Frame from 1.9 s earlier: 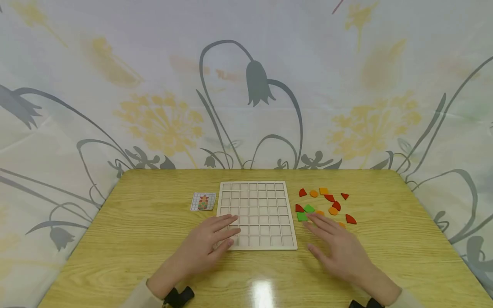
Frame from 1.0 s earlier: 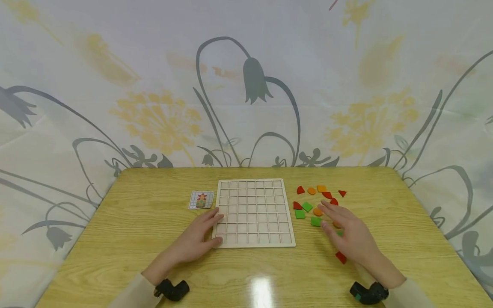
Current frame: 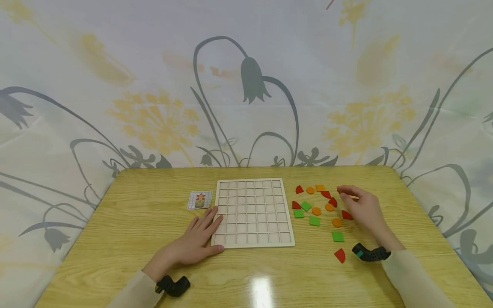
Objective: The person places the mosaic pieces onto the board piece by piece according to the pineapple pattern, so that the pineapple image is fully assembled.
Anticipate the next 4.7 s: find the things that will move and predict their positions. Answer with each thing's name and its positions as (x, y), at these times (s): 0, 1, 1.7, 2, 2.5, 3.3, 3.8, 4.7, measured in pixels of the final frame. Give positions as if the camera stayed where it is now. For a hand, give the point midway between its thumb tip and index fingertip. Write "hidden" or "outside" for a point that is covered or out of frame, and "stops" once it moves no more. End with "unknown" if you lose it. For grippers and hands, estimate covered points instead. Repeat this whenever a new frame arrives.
red triangle mosaic piece: (341, 192) (340, 192) (341, 192) (342, 191) (342, 191) (343, 190) (345, 190) (278, 186)
right hand: (340, 190) (343, 189) (342, 190) (345, 191) (343, 189) (342, 191) (344, 190) (279, 188)

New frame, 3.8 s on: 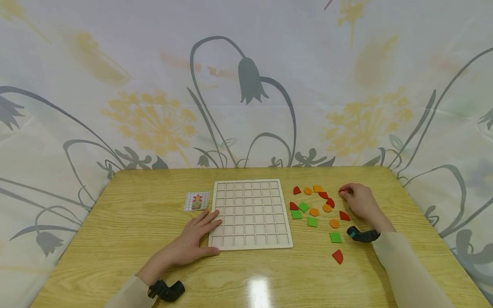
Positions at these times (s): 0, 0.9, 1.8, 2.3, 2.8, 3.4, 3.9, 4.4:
red triangle mosaic piece: (342, 191) (276, 187) (251, 192) stops
right hand: (342, 191) (277, 188) (253, 192) (253, 193) (253, 193) (259, 186) (280, 184) (325, 190)

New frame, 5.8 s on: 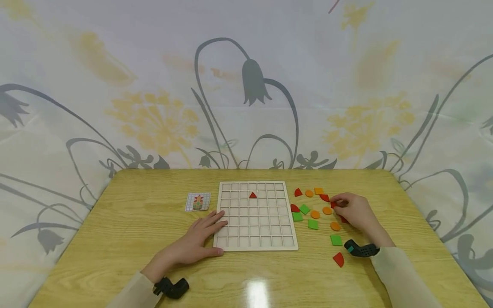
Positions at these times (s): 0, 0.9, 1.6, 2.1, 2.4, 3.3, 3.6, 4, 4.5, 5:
red quarter-circle mosaic piece: (334, 204) (330, 197) (287, 193) (270, 195) (265, 195) (262, 201) stops
right hand: (333, 205) (329, 197) (286, 192) (272, 193) (268, 193) (262, 199) (262, 200) (264, 196) (301, 185) (316, 189)

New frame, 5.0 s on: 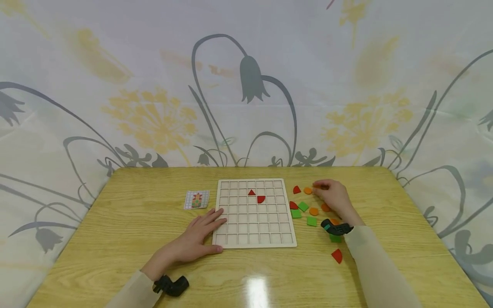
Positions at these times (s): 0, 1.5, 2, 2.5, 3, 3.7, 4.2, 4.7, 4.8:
orange square mosaic piece: (317, 188) (318, 187) (318, 186) (294, 186) (266, 192) (252, 200) stops
right hand: (314, 186) (317, 186) (316, 184) (293, 185) (265, 192) (251, 200) (251, 202) (266, 189) (272, 187)

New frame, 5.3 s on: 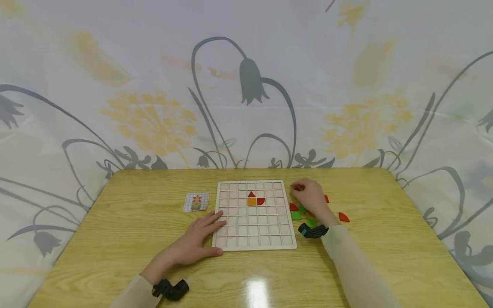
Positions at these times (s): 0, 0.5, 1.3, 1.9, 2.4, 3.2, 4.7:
red quarter-circle mosaic piece: (297, 188) (298, 189) (297, 191) (284, 189) (256, 200) (244, 198) (243, 201)
right hand: (292, 188) (294, 191) (295, 192) (282, 191) (259, 197) (246, 197) (269, 185)

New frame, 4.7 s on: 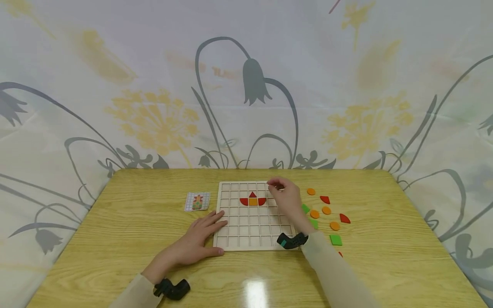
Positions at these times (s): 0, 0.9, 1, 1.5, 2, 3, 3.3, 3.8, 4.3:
red quarter-circle mosaic piece: (325, 199) (325, 199) (325, 199) (325, 199) (330, 199) (282, 198) (265, 206) stops
right hand: (270, 185) (326, 190) (327, 191) (328, 196) (327, 198) (285, 199) (270, 204) stops

